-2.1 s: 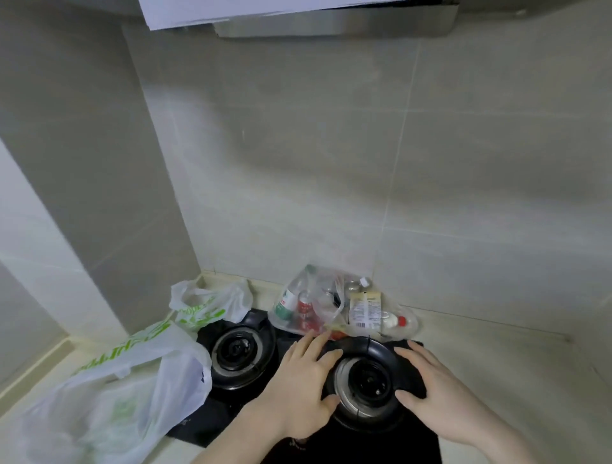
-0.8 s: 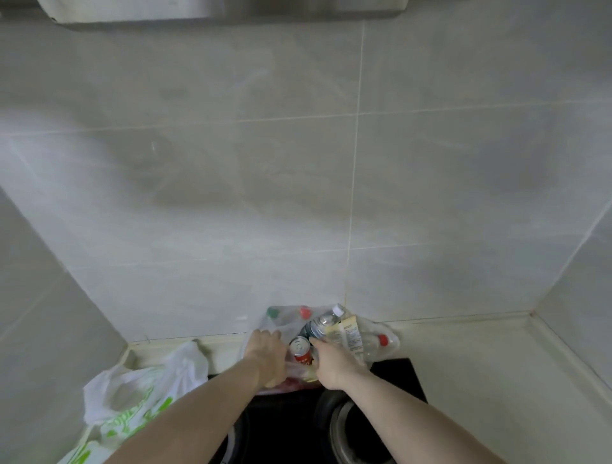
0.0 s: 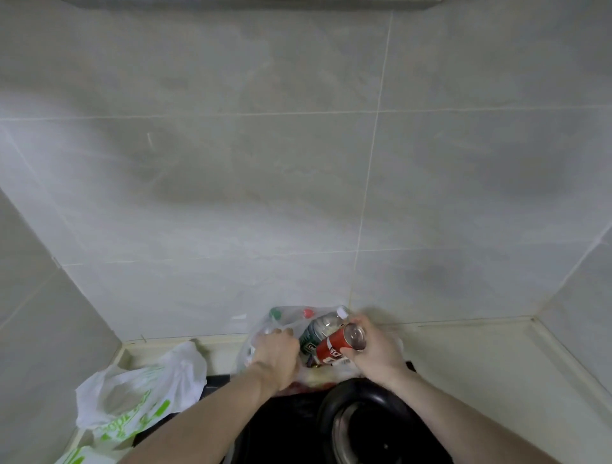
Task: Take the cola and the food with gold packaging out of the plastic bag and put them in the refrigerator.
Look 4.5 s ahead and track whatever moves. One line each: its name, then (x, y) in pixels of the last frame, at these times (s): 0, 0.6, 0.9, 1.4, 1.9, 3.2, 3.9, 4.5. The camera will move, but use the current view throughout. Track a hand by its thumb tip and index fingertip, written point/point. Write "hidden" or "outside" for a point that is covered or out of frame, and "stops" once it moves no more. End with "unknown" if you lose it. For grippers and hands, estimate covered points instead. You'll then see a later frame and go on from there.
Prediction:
red cola can: (338, 344) (440, 398) (441, 402) (445, 407) (517, 438) hidden hidden hidden
gold foil food packet: hidden hidden (332, 372) (337, 344) (415, 405) hidden hidden hidden
left hand: (290, 356)/(286, 353) (321, 370)/(327, 357) (312, 378)/(315, 366) (324, 346)/(331, 343) (406, 393)/(416, 393) unknown
right hand: (342, 353)/(348, 323) (439, 406)/(443, 375) (441, 411)/(441, 381) (443, 420)/(440, 392) (518, 456)/(514, 410) unknown

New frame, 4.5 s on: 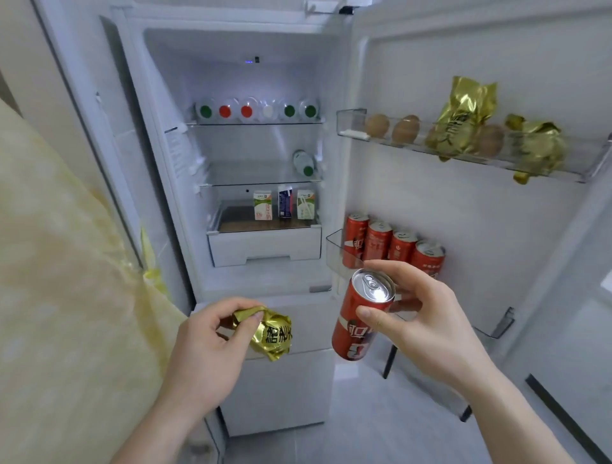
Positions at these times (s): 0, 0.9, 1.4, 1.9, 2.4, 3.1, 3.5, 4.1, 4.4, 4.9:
red cola can: (361, 315) (464, 260) (452, 283) (461, 273) stops
gold foil food packet: (269, 332) (356, 277) (362, 277) (361, 254) (359, 113) (411, 99) (420, 96) (426, 87) (431, 109) (432, 106)
left hand: (258, 313)/(266, 308) (356, 255)/(364, 249) (361, 254)/(371, 249) (363, 231)/(371, 230) (358, 80)/(370, 77) (448, 49)/(444, 59) (453, 44)/(454, 52) (442, 36)/(445, 43) (467, 62)/(462, 73) (438, 59)/(443, 55)
right hand: (359, 313)/(364, 269) (459, 253)/(472, 224) (446, 278)/(455, 249) (446, 263)/(452, 236) (429, 190)/(421, 165) (498, 121)/(493, 102) (494, 129)/(493, 110) (499, 126)/(494, 109) (501, 126)/(499, 108) (516, 106)/(512, 96)

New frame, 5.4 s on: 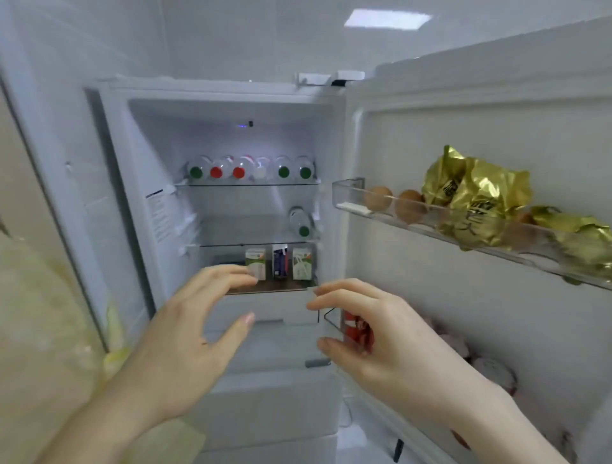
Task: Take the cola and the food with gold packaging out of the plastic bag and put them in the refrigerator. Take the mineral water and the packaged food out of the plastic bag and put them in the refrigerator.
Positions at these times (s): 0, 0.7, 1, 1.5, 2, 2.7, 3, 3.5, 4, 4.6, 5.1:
left hand: (254, 318)/(264, 288) outside outside unknown
right hand: (320, 341)/(308, 308) outside outside unknown

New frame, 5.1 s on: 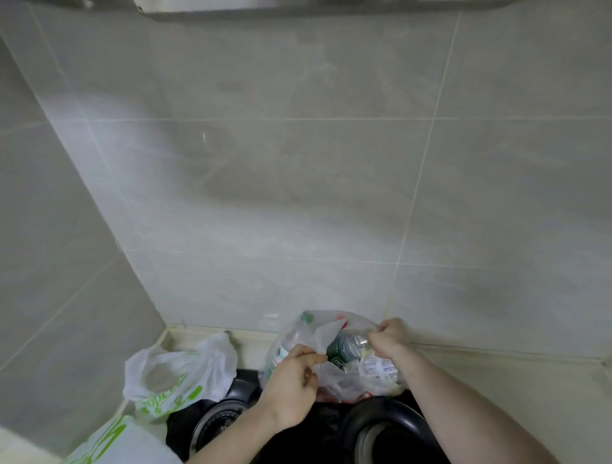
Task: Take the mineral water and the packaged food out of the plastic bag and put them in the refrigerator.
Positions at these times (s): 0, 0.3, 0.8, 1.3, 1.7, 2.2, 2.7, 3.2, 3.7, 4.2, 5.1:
water bottle with white and green cap: (350, 347) (352, 349) (353, 358) (301, 396) (294, 377) (295, 379) (289, 373) outside outside hidden hidden
cream and yellow food packet: (377, 367) (377, 367) (377, 367) (377, 362) (368, 365) (364, 367) (388, 353) outside hidden hidden hidden
clear plastic bag: (325, 356) (335, 359) (337, 358) (337, 358) (337, 358) (337, 358) (337, 358) (337, 358) (337, 358) hidden hidden
left hand: (306, 374)/(327, 360) (311, 374)/(330, 359) (376, 400)/(358, 344) (321, 426)/(308, 391) (314, 405)/(300, 376) (314, 408)/(299, 382) (306, 406)/(296, 373) outside unknown
right hand: (369, 339)/(375, 338) (361, 338)/(367, 334) (352, 334)/(358, 325) (387, 394)/(390, 375) (385, 368)/(380, 333) (380, 362)/(358, 329) (399, 350)/(398, 350) outside unknown

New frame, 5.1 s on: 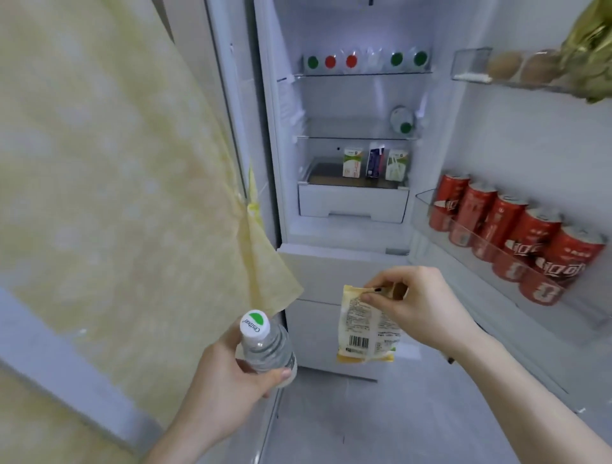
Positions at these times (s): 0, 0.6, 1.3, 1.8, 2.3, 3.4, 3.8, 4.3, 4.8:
water bottle with white and green cap: (267, 348) (310, 208) (354, 121) (377, 123) (382, 121) stops
cream and yellow food packet: (368, 324) (380, 208) (377, 157) (386, 145) (383, 148) (377, 160) (416, 167) (524, 186) (601, 235)
left hand: (287, 375)/(272, 330) (327, 215)/(317, 188) (361, 126)/(355, 101) (376, 130)/(381, 103) (393, 136)/(391, 107) (366, 136)/(375, 121) (388, 161)/(402, 148) (442, 231)/(467, 213) (437, 246)/(466, 220)
right hand: (364, 296)/(368, 299) (379, 187)/(381, 188) (383, 146)/(384, 144) (392, 133)/(392, 132) (388, 137)/(388, 135) (389, 150)/(389, 146) (429, 156)/(429, 151) (552, 169)/(556, 161) outside

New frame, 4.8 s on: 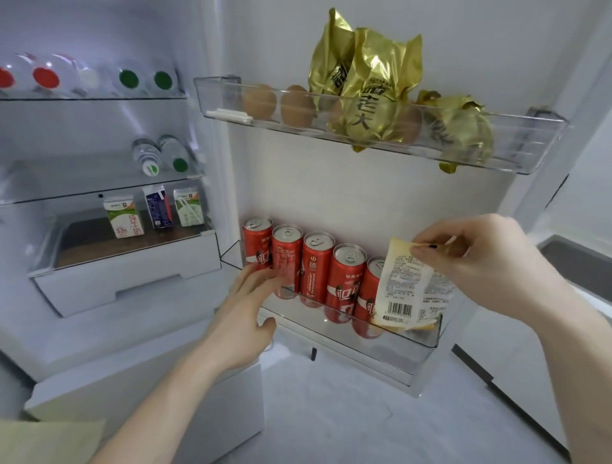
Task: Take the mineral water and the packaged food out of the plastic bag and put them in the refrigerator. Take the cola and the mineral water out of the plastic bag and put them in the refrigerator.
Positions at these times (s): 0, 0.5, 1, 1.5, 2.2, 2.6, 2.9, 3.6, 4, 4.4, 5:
cream and yellow food packet: (412, 289) (391, 318) (391, 318) (391, 318) hidden hidden hidden hidden hidden hidden hidden
left hand: (267, 318)/(285, 276) (266, 318)/(284, 274) (263, 317)/(284, 270) (171, 349)/(186, 304) outside unknown
right hand: (415, 248)/(414, 252) (387, 271)/(392, 263) (374, 286)/(366, 275) (219, 358)/(212, 336) outside unknown

